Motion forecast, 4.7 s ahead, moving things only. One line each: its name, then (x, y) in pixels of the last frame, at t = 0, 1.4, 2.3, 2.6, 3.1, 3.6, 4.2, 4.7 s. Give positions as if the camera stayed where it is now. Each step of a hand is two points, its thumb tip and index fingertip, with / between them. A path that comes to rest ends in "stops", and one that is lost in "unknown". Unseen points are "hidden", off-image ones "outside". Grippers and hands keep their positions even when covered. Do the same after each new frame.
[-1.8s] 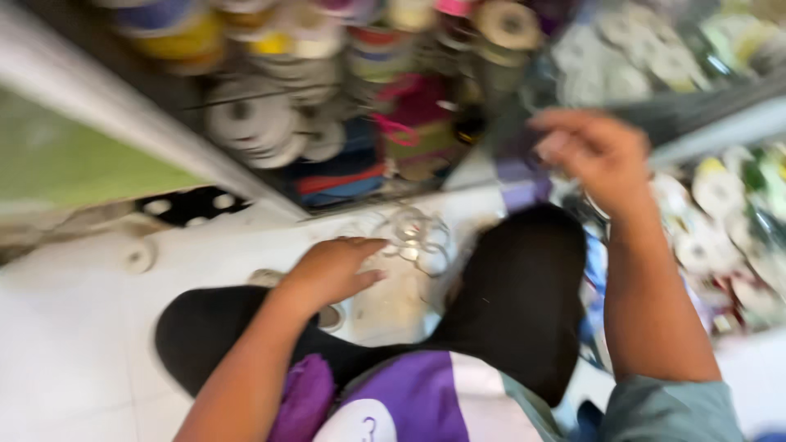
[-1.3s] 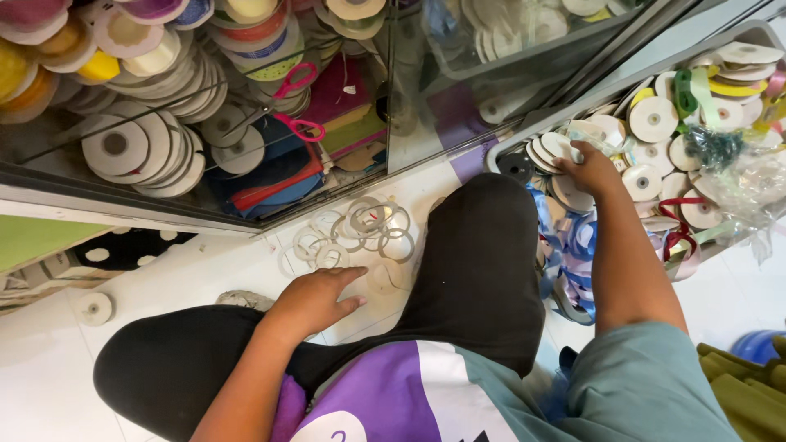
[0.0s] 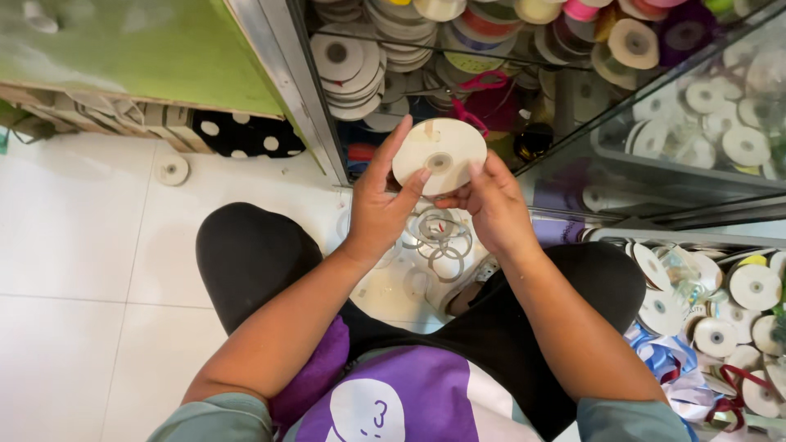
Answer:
cream cardboard ribbon spool: (438, 157) (464, 208) (453, 204) (460, 197) (441, 197) (404, 164) (409, 179) (411, 144)
pink-handled scissors: (464, 98) (464, 98) (464, 98) (464, 98) (464, 98) (473, 104) (474, 117) (499, 140)
left hand: (426, 170)/(403, 120) (452, 218)/(454, 220) (439, 193)/(440, 169) (440, 202)/(456, 190) (431, 193)/(410, 132) (400, 155)/(407, 167) (390, 154)/(392, 160) (392, 156)/(392, 149)
right hand: (475, 164)/(461, 149) (522, 208)/(466, 153) (456, 198)/(458, 191) (455, 202)/(458, 188) (457, 208)/(451, 226) (484, 129)/(484, 121) (477, 141)/(481, 89) (507, 161)/(503, 134)

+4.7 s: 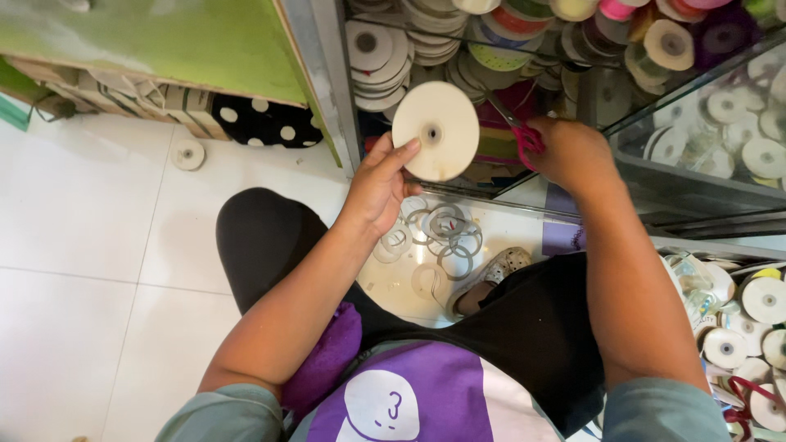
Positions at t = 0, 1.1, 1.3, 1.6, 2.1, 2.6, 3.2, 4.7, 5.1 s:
cream cardboard ribbon spool: (435, 131) (417, 131) (419, 135) (418, 139) (430, 151) (435, 156) (440, 164) (439, 208) (463, 155)
pink-handled scissors: (519, 133) (468, 187) (470, 189) (466, 191) (475, 192) (478, 190) (485, 192) (486, 220) (505, 185)
left hand: (416, 142)/(415, 135) (422, 139)/(418, 130) (423, 144)/(416, 129) (424, 147)/(416, 132) (434, 159)/(427, 147) (439, 166)/(434, 155) (444, 179)/(442, 165) (437, 229)/(438, 211) (450, 185)/(455, 175)
right hand: (528, 153)/(525, 125) (452, 226)/(459, 185) (451, 226)/(456, 193) (451, 220)/(456, 196) (456, 218)/(462, 199) (458, 220)/(466, 201) (467, 219)/(473, 199) (479, 262)/(476, 228) (481, 222)/(483, 199)

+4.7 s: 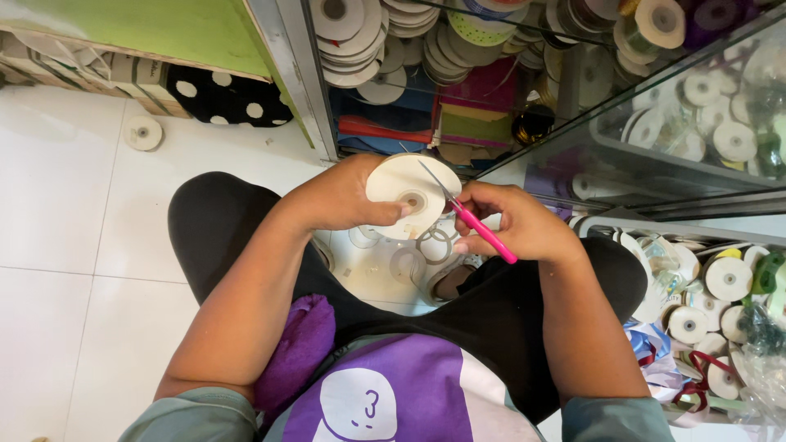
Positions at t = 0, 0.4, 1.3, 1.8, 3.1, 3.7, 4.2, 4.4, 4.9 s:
cream cardboard ribbon spool: (413, 196) (438, 140) (414, 147) (414, 156) (415, 139) (416, 149) (406, 126) (419, 135) (419, 138)
pink-handled scissors: (462, 212) (481, 174) (460, 182) (462, 187) (456, 178) (460, 185) (445, 177) (451, 175) (460, 182)
left hand: (411, 219)/(412, 200) (424, 173)/(429, 161) (427, 152)/(418, 152) (429, 167)/(417, 164) (435, 141)/(430, 152) (438, 167)/(430, 154) (405, 130)/(415, 145) (428, 140)/(425, 150) (432, 147)/(421, 154)
right hand: (455, 252)/(452, 218) (457, 211)/(460, 187) (447, 223)/(450, 196) (450, 229)/(453, 201) (436, 218)/(443, 184) (443, 227)/(447, 193) (426, 216)/(431, 183) (428, 219)/(435, 177) (442, 223)/(446, 191)

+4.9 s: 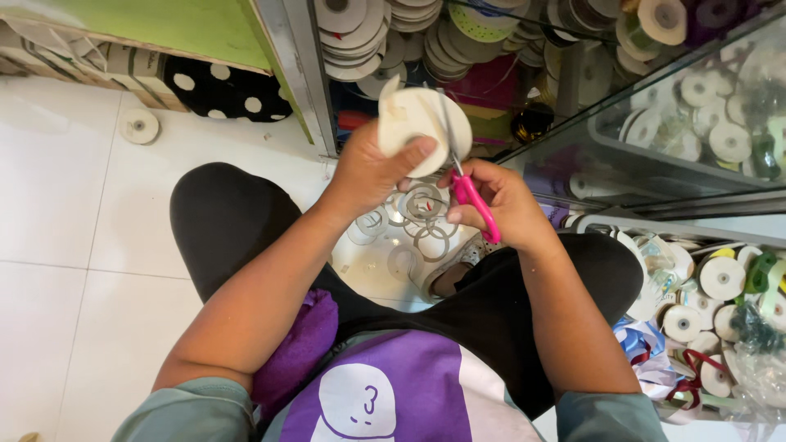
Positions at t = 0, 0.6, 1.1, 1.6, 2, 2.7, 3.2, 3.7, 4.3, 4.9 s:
cream cardboard ribbon spool: (422, 133) (426, 121) (421, 131) (423, 142) (417, 144) (418, 146) (417, 154) (415, 163) (413, 176) (409, 174)
pink-handled scissors: (462, 178) (455, 169) (449, 173) (456, 177) (454, 180) (448, 178) (452, 181) (450, 184) (450, 190) (448, 190)
left hand: (435, 143)/(424, 150) (435, 138)/(429, 143) (431, 132)/(421, 143) (438, 147)/(427, 149) (427, 149)/(422, 141) (434, 141)/(429, 146) (435, 154)/(430, 156) (434, 163)/(435, 157) (429, 190)/(429, 182) (427, 187)/(427, 181)
right hand: (444, 219)/(447, 187) (432, 205)/(437, 178) (429, 215)/(433, 183) (439, 219)/(442, 187) (438, 220)/(442, 189) (432, 224)/(437, 188) (441, 230)/(438, 187) (435, 234)/(435, 190) (440, 241)/(441, 198) (440, 243)/(440, 201)

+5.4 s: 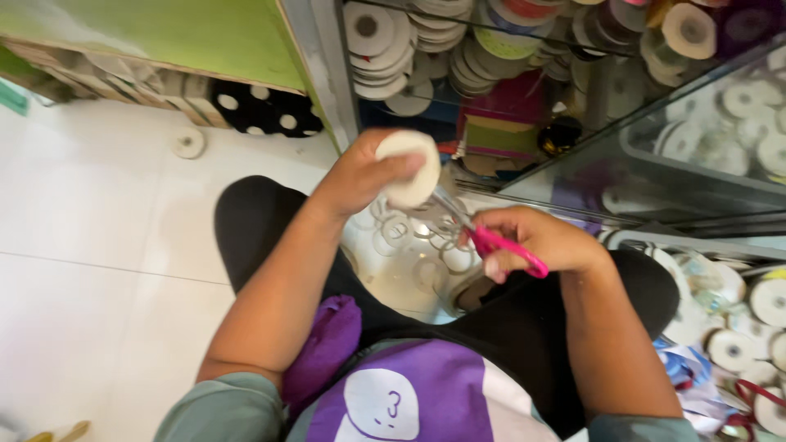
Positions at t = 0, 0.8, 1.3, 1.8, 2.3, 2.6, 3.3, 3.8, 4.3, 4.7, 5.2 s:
cream cardboard ribbon spool: (408, 168) (445, 172) (438, 180) (434, 178) (432, 180) (435, 187) (431, 198) (450, 175) (474, 182) (472, 179) (436, 157)
pink-handled scissors: (479, 233) (491, 170) (490, 188) (488, 194) (484, 200) (484, 203) (486, 210) (518, 169) (536, 170) (526, 171) (511, 171)
left hand: (423, 159)/(425, 159) (449, 182)/(457, 156) (453, 180)/(457, 171) (446, 178)/(448, 174) (456, 183)/(453, 178) (455, 198)/(459, 189) (448, 205)/(445, 205) (449, 190)/(473, 167) (441, 176)/(462, 131) (473, 192)/(477, 173) (447, 159)/(436, 154)
right hand: (480, 273)/(476, 257) (463, 216)/(477, 161) (462, 242)/(479, 181) (453, 233)/(477, 185) (455, 224)/(476, 189) (452, 235)/(475, 188) (463, 227)/(479, 199) (501, 199)/(477, 170) (483, 192)/(499, 165) (480, 190)/(501, 162) (482, 209)/(505, 152)

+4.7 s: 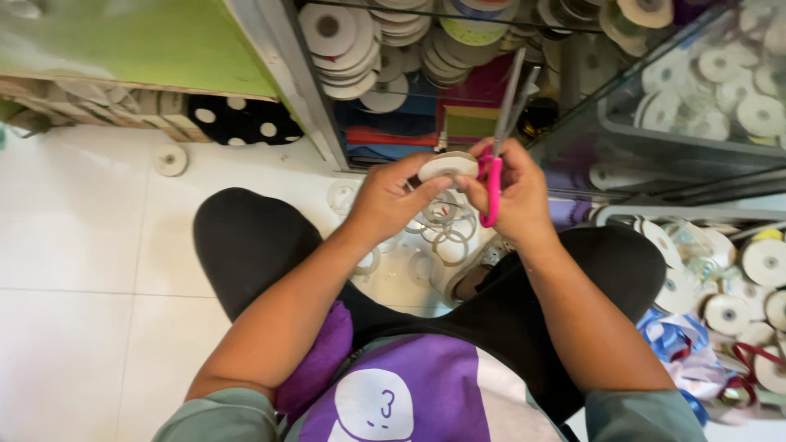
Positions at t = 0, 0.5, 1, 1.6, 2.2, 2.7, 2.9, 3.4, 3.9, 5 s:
cream cardboard ribbon spool: (447, 168) (407, 150) (377, 148) (356, 111) (405, 108) (415, 119) (418, 124) (403, 115) (410, 134) (395, 115)
pink-handled scissors: (495, 155) (480, 156) (486, 73) (511, 66) stops
purple cloth: (317, 354) (317, 354) (317, 354) (311, 359) (504, 110) (444, 128) (447, 150) (478, 141) (435, 128) (455, 123)
left hand: (449, 181)/(451, 162) (419, 151)/(408, 147) (391, 147)/(381, 146) (363, 114)/(370, 67) (362, 79)/(412, 63) (392, 85)/(440, 70) (386, 84)/(438, 71) (380, 91)/(411, 61) (390, 103)/(424, 88) (347, 83)/(402, 58)
right hand: (457, 178)/(475, 148) (461, 197)/(478, 138) (498, 73)/(484, 64) (336, 360)/(313, 328) (492, 106)/(525, 87) (421, 141)/(417, 114) (444, 112)/(450, 86) (488, 91)/(499, 66) (419, 113)/(424, 83) (437, 104)/(450, 75)

